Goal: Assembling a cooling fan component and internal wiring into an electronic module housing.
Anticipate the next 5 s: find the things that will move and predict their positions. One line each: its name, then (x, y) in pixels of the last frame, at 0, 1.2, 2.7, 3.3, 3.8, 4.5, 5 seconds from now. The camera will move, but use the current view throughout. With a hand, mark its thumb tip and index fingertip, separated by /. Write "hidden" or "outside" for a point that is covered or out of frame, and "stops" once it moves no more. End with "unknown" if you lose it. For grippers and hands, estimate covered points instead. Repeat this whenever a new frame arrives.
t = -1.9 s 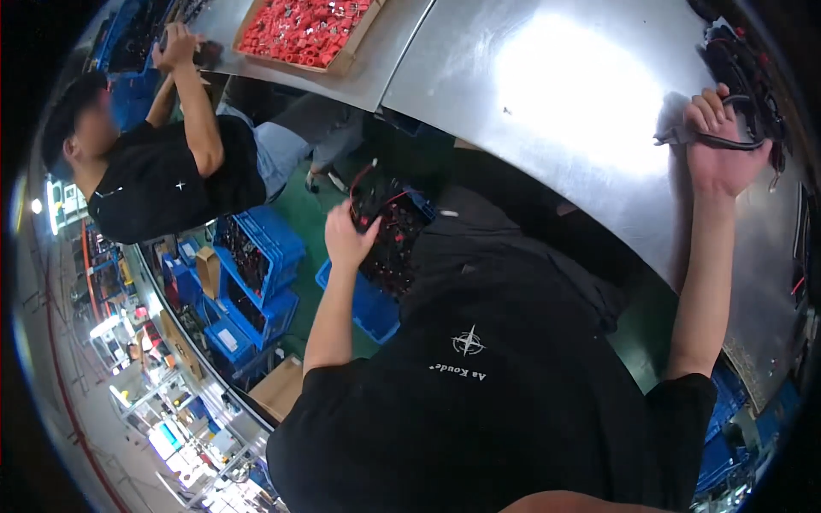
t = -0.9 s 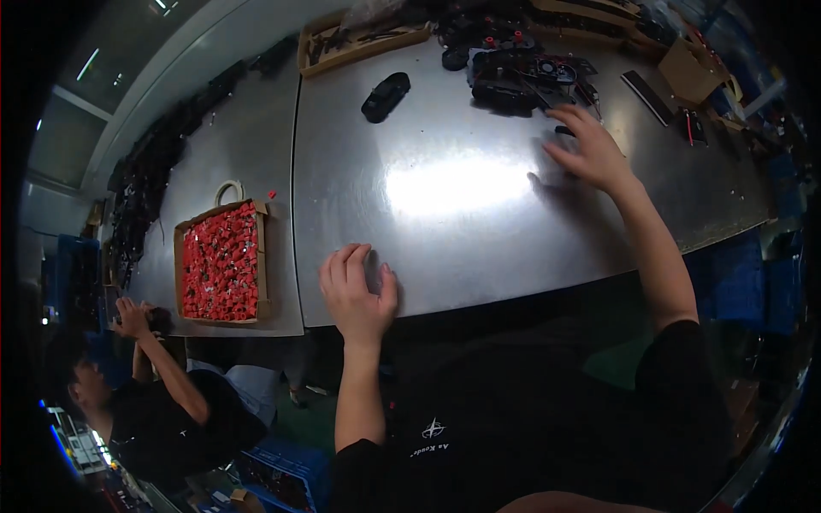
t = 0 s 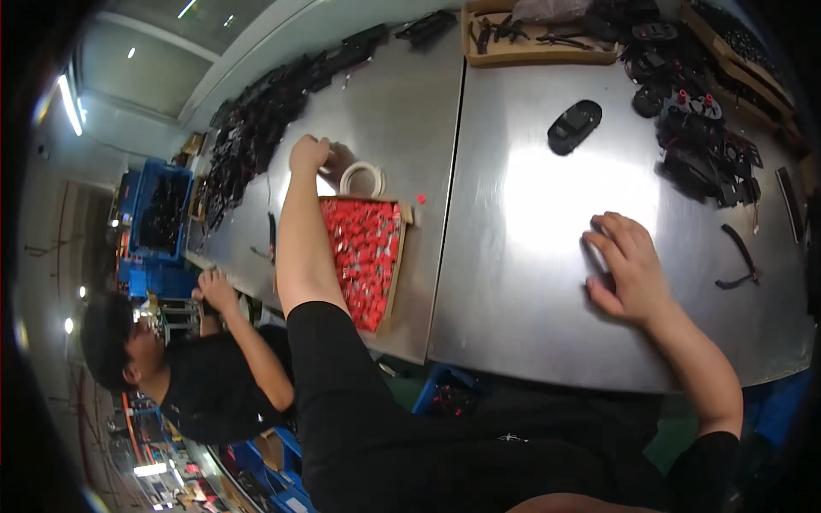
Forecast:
black fan housing with red wires: hidden (553, 207) (595, 333) (680, 293) (657, 271) (651, 274) (646, 278)
left hand: (324, 138)/(313, 144) (496, 186)/(512, 129) (594, 387)/(599, 380) (359, 230)/(355, 217) (502, 202)/(501, 187) (620, 241)/(623, 230) (618, 237)/(626, 234)
right hand: (596, 281)/(594, 236) (601, 258)/(605, 231) (598, 349)/(585, 323) (686, 295)/(670, 278) (663, 283)/(649, 251) (661, 298)/(644, 255) (654, 305)/(645, 274)

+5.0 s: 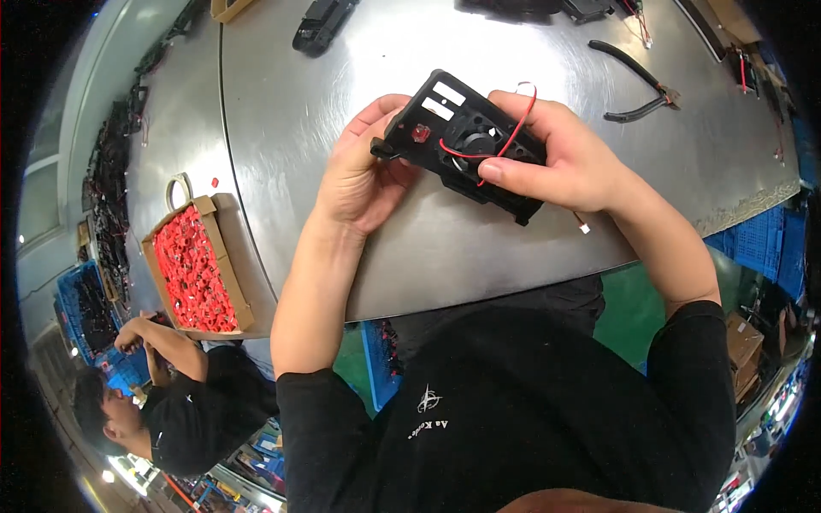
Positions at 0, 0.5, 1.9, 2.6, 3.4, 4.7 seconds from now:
black fan housing with red wires: (464, 145) (469, 138) (445, 223) (451, 241) (458, 197) (468, 178)
small red connector socket: (421, 132) (424, 122) (482, 187) (474, 215) (479, 176) (496, 167)
left hand: (393, 113)/(414, 102) (393, 111)/(418, 91) (486, 201)/(482, 147) (474, 242)/(479, 167) (500, 217)/(479, 148) (484, 216)/(499, 134)
right hand: (486, 179)/(462, 141) (486, 152)/(462, 125) (521, 177)/(471, 147) (497, 215)/(478, 189) (510, 148)/(482, 134) (523, 65)/(477, 75)

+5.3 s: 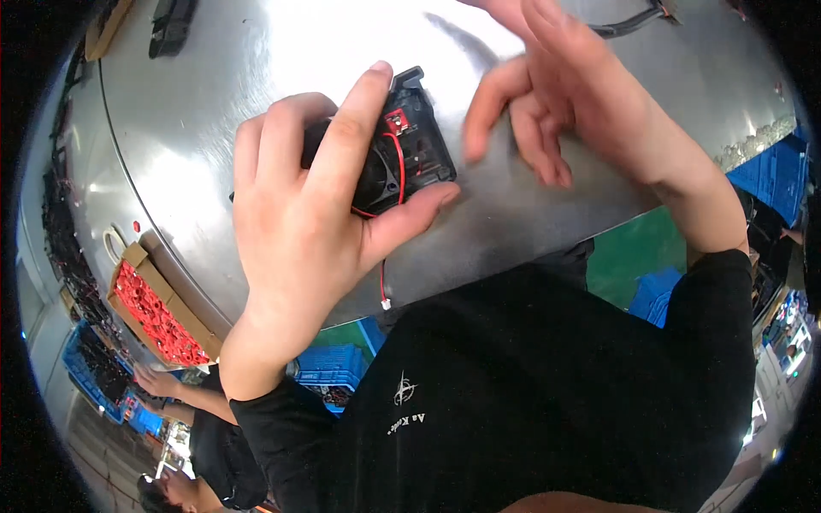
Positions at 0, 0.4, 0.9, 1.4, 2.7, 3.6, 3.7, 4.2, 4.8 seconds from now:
black fan housing with red wires: (372, 154) (367, 152) (370, 151) (359, 141) (360, 134) (343, 133) (344, 125) (331, 125) (335, 111)
small red connector socket: (396, 122) (401, 120) (404, 121) (389, 111) (402, 103) (384, 99) (389, 91) (369, 77) (360, 74)
left hand: (421, 192)/(390, 75) (412, 192)/(385, 72) (410, 199)/(386, 75) (405, 178)/(378, 58) (416, 182)/(346, 64) (406, 181)/(335, 79) (404, 173)/(336, 72) (438, 173)/(303, 73) (404, 135)/(324, 70)
right hand: outside (485, 8)/(445, 32) outside/(440, 21) (464, 62)/(416, 16) outside (440, 83)/(398, 37) (410, 48)/(373, 9) (419, 86)/(384, 61) (404, 42)/(371, 58)

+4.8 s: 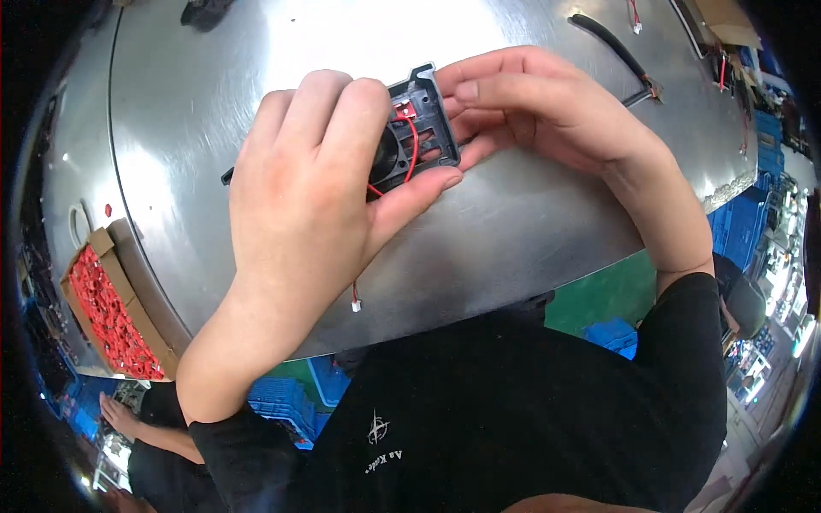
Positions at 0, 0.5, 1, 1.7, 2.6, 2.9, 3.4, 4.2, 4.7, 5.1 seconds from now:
black fan housing with red wires: (372, 141) (370, 153) (361, 153) (364, 149) (388, 169) (425, 177) (392, 159) (384, 161) (447, 129) (352, 195)
small red connector socket: (404, 112) (402, 124) (396, 122) (397, 112) (444, 150) hidden hidden hidden hidden hidden
left hand: (429, 178)/(375, 98) (413, 189)/(366, 106) (396, 181)/(366, 100) (398, 174)/(364, 89) (429, 220)/(425, 120) (431, 165)/(430, 136) (324, 167)/(312, 163) (435, 207)/(403, 91) (497, 183)/(467, 80) (209, 360)/(140, 333)
right hand: (458, 95)/(409, 98) (481, 114)/(439, 111) (485, 179)/(454, 158) (458, 273)/(456, 268) (477, 61)/(405, 50) (461, 234)/(444, 64) (455, 186)/(437, 98) (444, 194)/(423, 104) (131, 216)/(117, 221) (101, 320)/(98, 317)

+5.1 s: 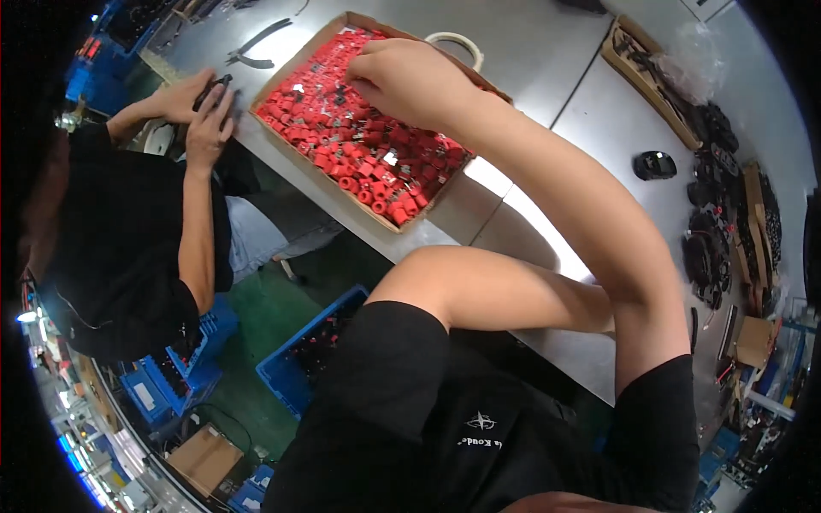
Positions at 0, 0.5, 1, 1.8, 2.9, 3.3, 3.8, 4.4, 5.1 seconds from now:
black-handled cutting pliers: (694, 331) (694, 331) (694, 331) (694, 331) (694, 331) (694, 331) (678, 338) (698, 337) (680, 319)
small red connector piece: hidden hidden hidden (654, 274) (643, 307) hidden hidden hidden hidden
left hand: (546, 294)/(574, 240) (225, 117)/(226, 102) (647, 329)/(666, 300) (616, 330)/(644, 290) (615, 328)/(644, 287) (613, 326)/(645, 287) (620, 319)/(644, 281) (622, 320)/(643, 283) (615, 314)/(644, 283)
right hand: (332, 108)/(326, 101) (288, 109)/(290, 106) (351, 108)/(352, 95) (654, 285)/(659, 280) (645, 327)/(648, 314) (641, 335)/(640, 315) (672, 337)/(708, 297) (754, 361)/(749, 313) (722, 310)/(708, 273)

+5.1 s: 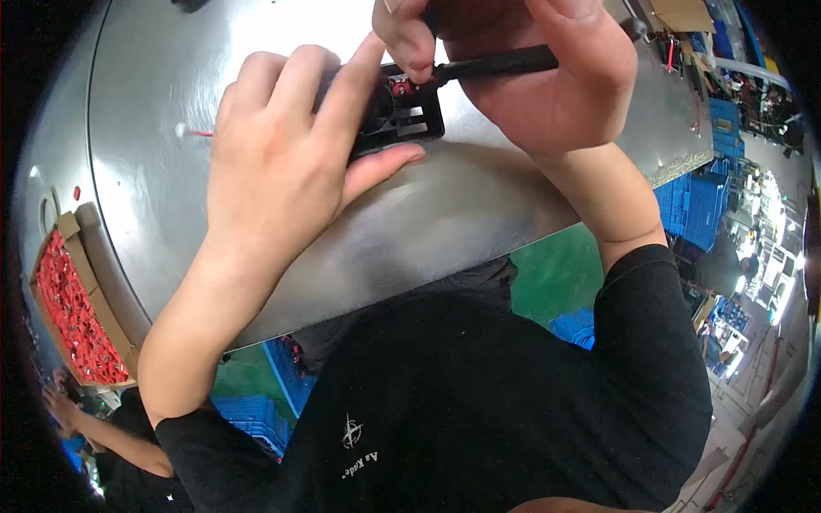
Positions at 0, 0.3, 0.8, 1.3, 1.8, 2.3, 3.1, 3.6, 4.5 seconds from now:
black-handled cutting pliers: (481, 62) (468, 53) (430, 43) (456, 31) (471, 40) (467, 30) (476, 9) (505, 16) (552, 31)
left hand: (375, 149)/(363, 66) (378, 152)/(381, 71) (377, 150)/(356, 59) (383, 147)/(354, 46) (387, 146)/(355, 59) (392, 145)/(351, 68) (385, 138)/(345, 58) (383, 158)/(340, 60) (374, 170)/(367, 60)

